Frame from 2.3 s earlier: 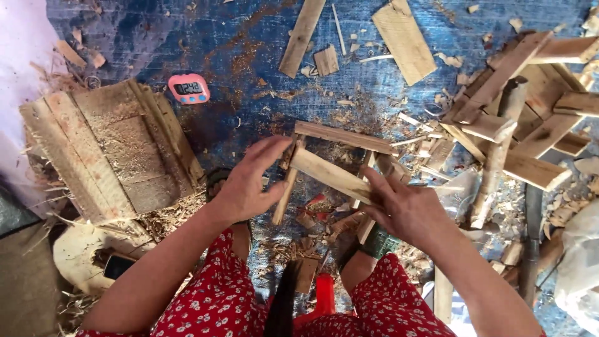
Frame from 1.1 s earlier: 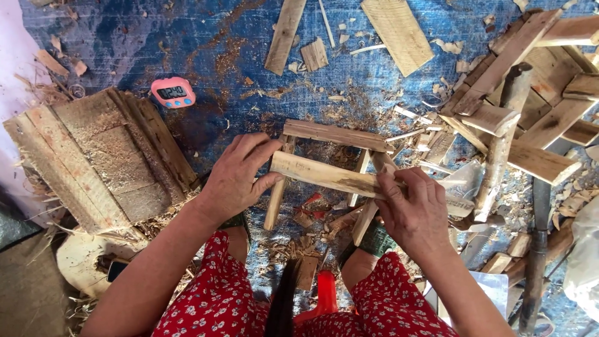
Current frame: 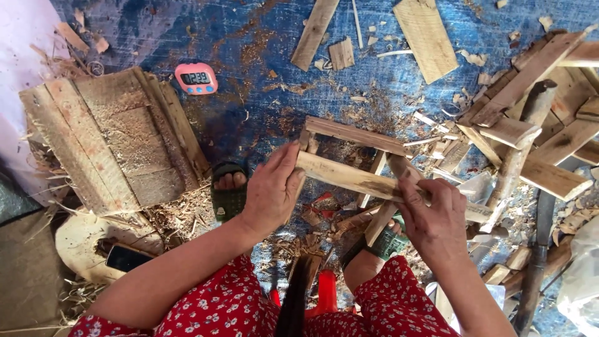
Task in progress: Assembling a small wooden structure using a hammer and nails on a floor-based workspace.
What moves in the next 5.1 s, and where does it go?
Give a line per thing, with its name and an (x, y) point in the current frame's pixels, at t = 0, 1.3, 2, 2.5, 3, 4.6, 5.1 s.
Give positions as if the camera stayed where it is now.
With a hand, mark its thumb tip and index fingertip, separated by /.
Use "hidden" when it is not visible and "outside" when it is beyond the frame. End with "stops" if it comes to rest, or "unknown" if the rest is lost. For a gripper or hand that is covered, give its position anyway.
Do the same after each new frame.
long pale wooden slat: (388, 188) (394, 189) (380, 182) (379, 182) (380, 183) (387, 176) (389, 166)
hand saw: (478, 253) (478, 253) (478, 253) (478, 253) (478, 253) (424, 276) (426, 279)
left hand: (303, 171)/(298, 142) (314, 174)/(330, 142) (301, 168)/(314, 139) (299, 166)/(311, 138) (420, 186)/(416, 152) (407, 169)/(403, 162) (423, 171)/(408, 156)
right hand: (396, 195)/(398, 177) (395, 195)/(397, 175) (406, 199)/(420, 171) (407, 195)/(412, 172) (417, 198)/(421, 177) (378, 318)/(401, 311) unknown

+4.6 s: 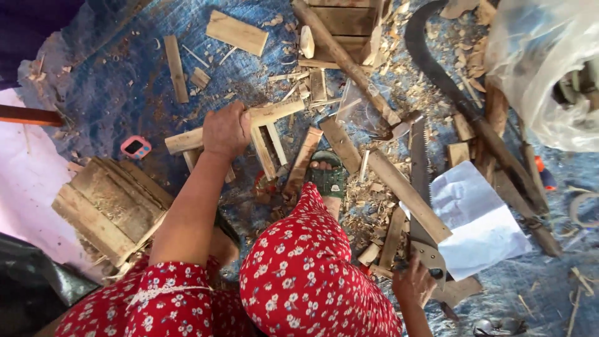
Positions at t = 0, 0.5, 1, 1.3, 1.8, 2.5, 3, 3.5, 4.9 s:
long pale wooden slat: (236, 125) (242, 121) (242, 123) (236, 125) (238, 123) (238, 127) (238, 126) (239, 126) (232, 113)
hand saw: (421, 206) (388, 196) (337, 182) (293, 170) (282, 165) (279, 165) (278, 165) (271, 152) (274, 159)
left hand: (244, 114)/(239, 111) (260, 109)/(251, 108) (258, 108)/(255, 108) (248, 110)/(248, 110) (251, 104)/(249, 110) (251, 105)/(251, 122) (250, 103)/(251, 118) (247, 103)/(249, 117) (239, 97)/(242, 115)

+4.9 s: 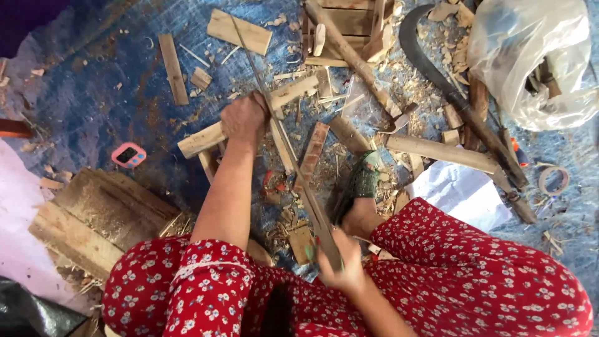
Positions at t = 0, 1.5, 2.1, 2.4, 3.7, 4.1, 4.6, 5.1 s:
long pale wooden slat: (249, 115) (132, 268) (87, 218) (87, 207) (99, 218) (104, 220) (108, 220) (111, 216)
hand saw: (292, 159) (147, 203) (121, 203) (106, 192) (108, 205) (146, 213) (149, 211) (120, 196)
sawdust-covered wooden plank stool: (101, 223) (137, 209) (123, 234) stops
left hand: (258, 99)/(257, 117) (125, 251)/(135, 259) (90, 195)/(78, 195) (100, 186)/(77, 183) (86, 198)/(105, 211) (94, 204)/(109, 208) (97, 204)/(112, 210) (97, 201)/(114, 210)
right hand: (318, 248)/(319, 248) (219, 253)/(220, 247) (190, 252)/(194, 248) (164, 239)/(173, 237) (168, 240)/(175, 236) (209, 251)/(209, 240) (207, 247)/(201, 232) (187, 225)/(175, 207)

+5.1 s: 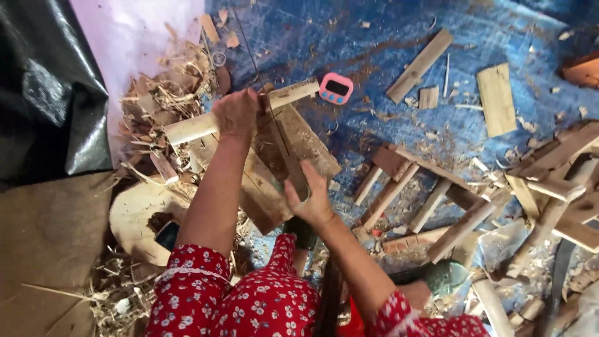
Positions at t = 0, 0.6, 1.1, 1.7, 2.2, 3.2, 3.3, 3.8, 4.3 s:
hand saw: (270, 108) (289, 163) (289, 155) (281, 130) (284, 145) (293, 156) (281, 129) (298, 176) (302, 197)
left hand: (246, 87)/(249, 109) (247, 92)/(249, 110) (249, 91)/(248, 107) (250, 93)/(250, 112) (253, 92)/(248, 112) (251, 96)/(251, 110) (252, 96)/(253, 111) (257, 97)/(258, 117) (254, 96)/(252, 121)
right hand: (292, 189)/(299, 166) (335, 228)/(325, 225) (310, 221)/(313, 217) (297, 209)/(302, 206) (301, 217)/(302, 205) (323, 233)/(323, 233) (302, 203)/(303, 198) (314, 228)/(314, 221) (368, 271)/(367, 276)

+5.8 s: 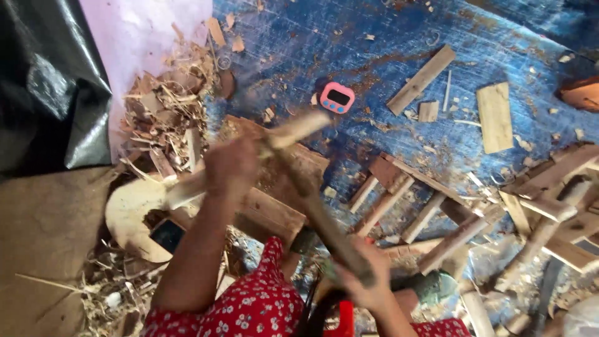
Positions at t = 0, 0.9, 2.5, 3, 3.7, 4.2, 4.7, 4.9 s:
long pale wooden slat: (245, 158) (253, 152) hidden hidden (470, 216) (454, 220) (452, 218) (437, 226)
hand saw: (311, 201) (302, 189) hidden hidden outside stops
left hand: (247, 138)/(244, 151) (267, 137)/(261, 117) (212, 152)/(183, 145) (186, 168)/(170, 175) (448, 191)/(455, 166) (413, 189)/(423, 183) (410, 204)/(422, 182) (399, 197)/(395, 193)
right hand: (333, 267)/(330, 251) (325, 276)/(327, 271) unknown

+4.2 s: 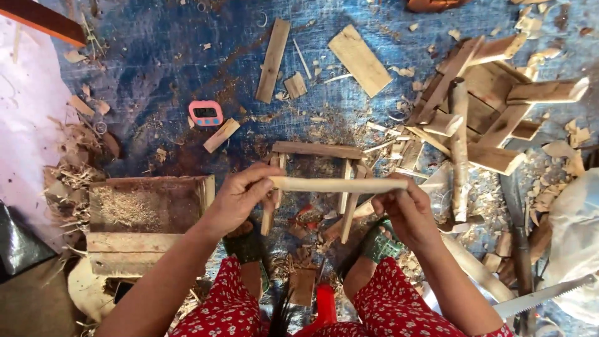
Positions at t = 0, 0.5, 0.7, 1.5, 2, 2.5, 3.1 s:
long pale wooden slat: (337, 185) (327, 187) (327, 197) (319, 183) (313, 188) (324, 175) (324, 175)
left hand: (267, 182)/(281, 169) (268, 197)/(269, 172) (263, 193)/(266, 187) (265, 189)/(261, 163) (268, 193)/(268, 165) (262, 192)/(258, 152) (251, 193)/(252, 164)
right hand: (398, 193)/(387, 177) (382, 201)/(387, 170) (378, 201)/(374, 197) (369, 201)/(382, 181) (357, 202)/(357, 178) (367, 209)/(373, 183) (445, 236)/(445, 226)

